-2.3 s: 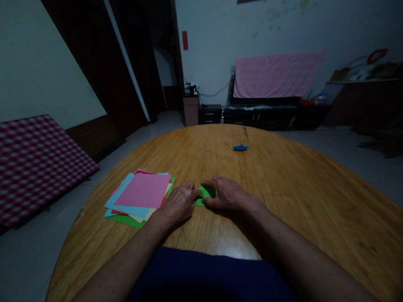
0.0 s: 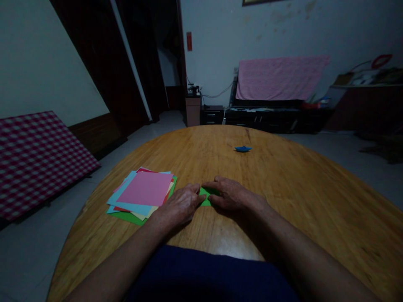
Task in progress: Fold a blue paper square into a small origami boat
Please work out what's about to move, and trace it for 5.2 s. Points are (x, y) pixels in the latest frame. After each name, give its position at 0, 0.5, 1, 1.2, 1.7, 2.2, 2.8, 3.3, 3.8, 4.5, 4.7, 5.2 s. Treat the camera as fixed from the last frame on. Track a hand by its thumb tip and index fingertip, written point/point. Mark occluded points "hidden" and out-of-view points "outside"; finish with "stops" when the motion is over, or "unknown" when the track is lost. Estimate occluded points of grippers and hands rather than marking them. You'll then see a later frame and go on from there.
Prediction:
right hand: (211, 195)/(203, 187) (210, 196)/(201, 188) (214, 195)/(202, 189) (214, 195)/(202, 188) (214, 196)/(203, 187) (213, 195)/(202, 187) (216, 199)/(207, 172) (218, 203)/(212, 195) (214, 195)/(211, 200) (215, 200)/(208, 199) stops

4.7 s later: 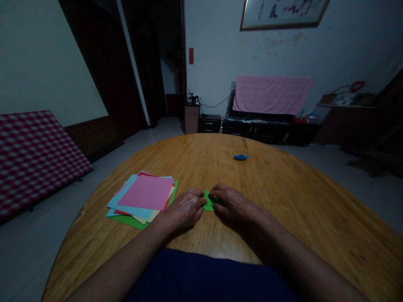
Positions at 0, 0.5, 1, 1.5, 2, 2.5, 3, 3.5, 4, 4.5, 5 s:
right hand: (217, 205)/(209, 202) (215, 206)/(208, 203) (215, 205)/(208, 202) (214, 204)/(206, 201) (209, 209)/(204, 192) (219, 215)/(211, 194) (232, 216)/(226, 214) (222, 208)/(216, 212) (214, 210)/(209, 212) (212, 208)/(209, 209) (219, 210)/(209, 208)

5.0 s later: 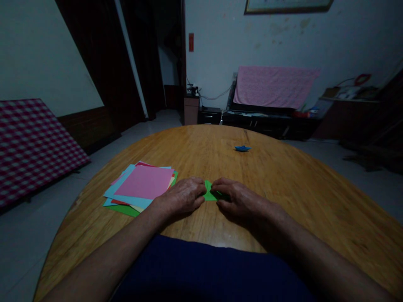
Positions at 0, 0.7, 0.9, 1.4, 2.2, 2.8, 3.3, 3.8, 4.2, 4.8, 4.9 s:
green folded paper: (208, 191) (215, 182) (218, 179) (217, 180) (217, 183) (216, 176) (216, 172) (216, 172) (216, 172) (222, 173) (223, 172)
left hand: (205, 197)/(205, 198) (212, 184)/(210, 188) (215, 187)/(213, 187) (214, 184)/(212, 189) (213, 185)/(211, 189) (213, 176)/(211, 180) (214, 171)/(212, 175) (212, 171)/(207, 174) (211, 170)/(206, 174) (216, 171)/(213, 173) (217, 170)/(214, 173)
right hand: (221, 200)/(211, 197) (220, 188)/(218, 190) (224, 187)/(221, 189) (223, 187)/(219, 188) (224, 188)/(219, 190) (222, 177)/(220, 181) (221, 172)/(219, 175) (225, 172)/(224, 177) (225, 171)/(227, 175) (233, 174)/(232, 179) (234, 173)/(232, 177)

